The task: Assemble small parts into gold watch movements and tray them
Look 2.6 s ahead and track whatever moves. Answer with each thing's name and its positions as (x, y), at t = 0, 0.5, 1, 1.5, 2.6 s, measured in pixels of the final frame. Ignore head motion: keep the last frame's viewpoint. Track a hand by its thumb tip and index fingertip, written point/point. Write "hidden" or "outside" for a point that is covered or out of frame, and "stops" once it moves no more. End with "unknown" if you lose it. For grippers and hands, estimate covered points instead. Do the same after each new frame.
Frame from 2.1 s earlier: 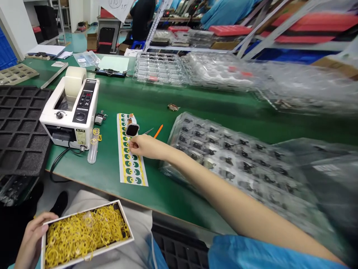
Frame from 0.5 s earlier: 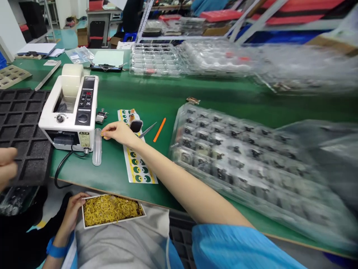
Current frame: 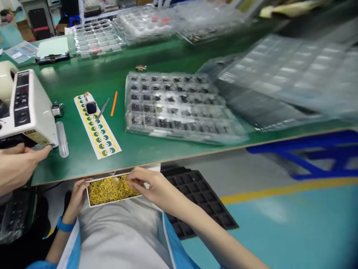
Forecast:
white box of yellow rings: (114, 189) (136, 183) (152, 177) (171, 200) (292, 244)
left hand: (89, 184)/(91, 183) (108, 171)/(107, 170) (131, 160)/(127, 159) (154, 168)/(149, 169) (269, 204)/(272, 219)
right hand: (129, 183)/(127, 189) (162, 180)/(152, 181) (206, 191)/(189, 182) (244, 243)/(205, 213) outside

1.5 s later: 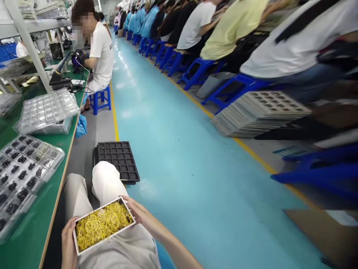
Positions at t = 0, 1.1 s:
white box of yellow rings: (103, 224) (127, 170)
left hand: (77, 221)/(79, 220) (107, 171)/(119, 165)
right hand: (125, 199)/(116, 198) (154, 171)/(140, 170)

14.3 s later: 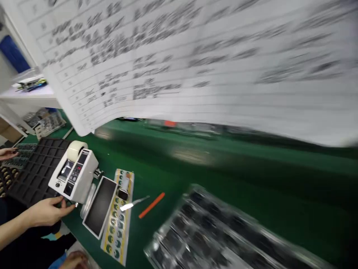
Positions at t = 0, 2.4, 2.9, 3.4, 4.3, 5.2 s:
orange stick: (152, 205) (152, 205) (152, 205) (152, 205) (148, 206) (155, 255)
gold watch movement: hidden (65, 165) (65, 165) (76, 174) (112, 204) (113, 213)
black compartment tray: (40, 170) (49, 173) (47, 176) stops
yellow plastic ring: hidden hidden hidden hidden (110, 207) (110, 215)
left hand: (59, 199)/(67, 203) (45, 201)/(46, 203) (51, 177)/(52, 174) (62, 156)/(62, 157) (110, 209)/(114, 194) (110, 215)/(115, 208)

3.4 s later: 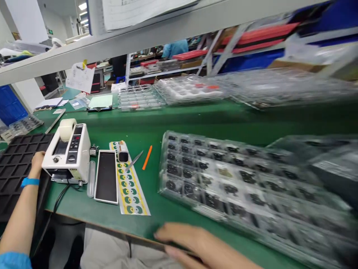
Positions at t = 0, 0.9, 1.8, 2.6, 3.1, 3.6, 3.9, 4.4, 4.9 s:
orange stick: (147, 157) (149, 166) (188, 162) (165, 190) (176, 186) (154, 199) (190, 175) (158, 188) (158, 179)
gold watch movement: (70, 161) (122, 165) (127, 173) (130, 172) (133, 176) (130, 176) (129, 183) (132, 181) (140, 187)
yellow plastic ring: hidden (120, 171) (127, 180) (129, 181) (133, 185) (130, 184) (131, 186) (132, 189) (139, 195)
left hand: (48, 147)/(48, 149) (126, 160)/(121, 154) (128, 166)/(128, 163) (126, 167)/(131, 160) (136, 172)/(134, 164) (135, 174)/(132, 165) (139, 180)/(132, 174) (141, 178)/(138, 171) (144, 182)/(148, 176)

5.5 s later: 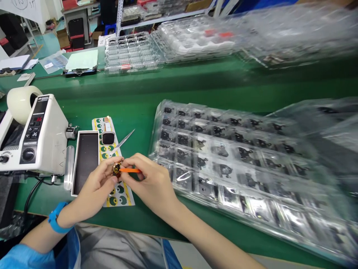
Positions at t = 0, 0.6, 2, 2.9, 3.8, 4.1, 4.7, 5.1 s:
orange stick: (130, 170) (95, 183) (249, 197) (135, 174) (150, 169) (145, 169) (139, 172) (144, 174)
gold watch movement: (117, 170) (72, 157) (92, 160) (112, 167) (112, 170) stops
yellow plastic ring: (117, 170) (85, 177) (85, 177) hidden hidden hidden hidden hidden
small black round part: hidden hidden hidden (122, 178) (115, 173) (114, 172) (113, 174) (113, 170)
left hand: (119, 176)/(124, 160) (71, 160)/(69, 144) (94, 159)/(93, 150) (123, 180)/(119, 183) (111, 177)/(115, 155) (114, 180)/(118, 158) (114, 178)/(118, 159) (112, 176)/(116, 159)
right hand: (127, 168)/(122, 172) (102, 180)/(97, 184) (247, 183)/(225, 185) (119, 183)/(110, 152) (120, 169)/(120, 176) (119, 169)/(119, 177) stops

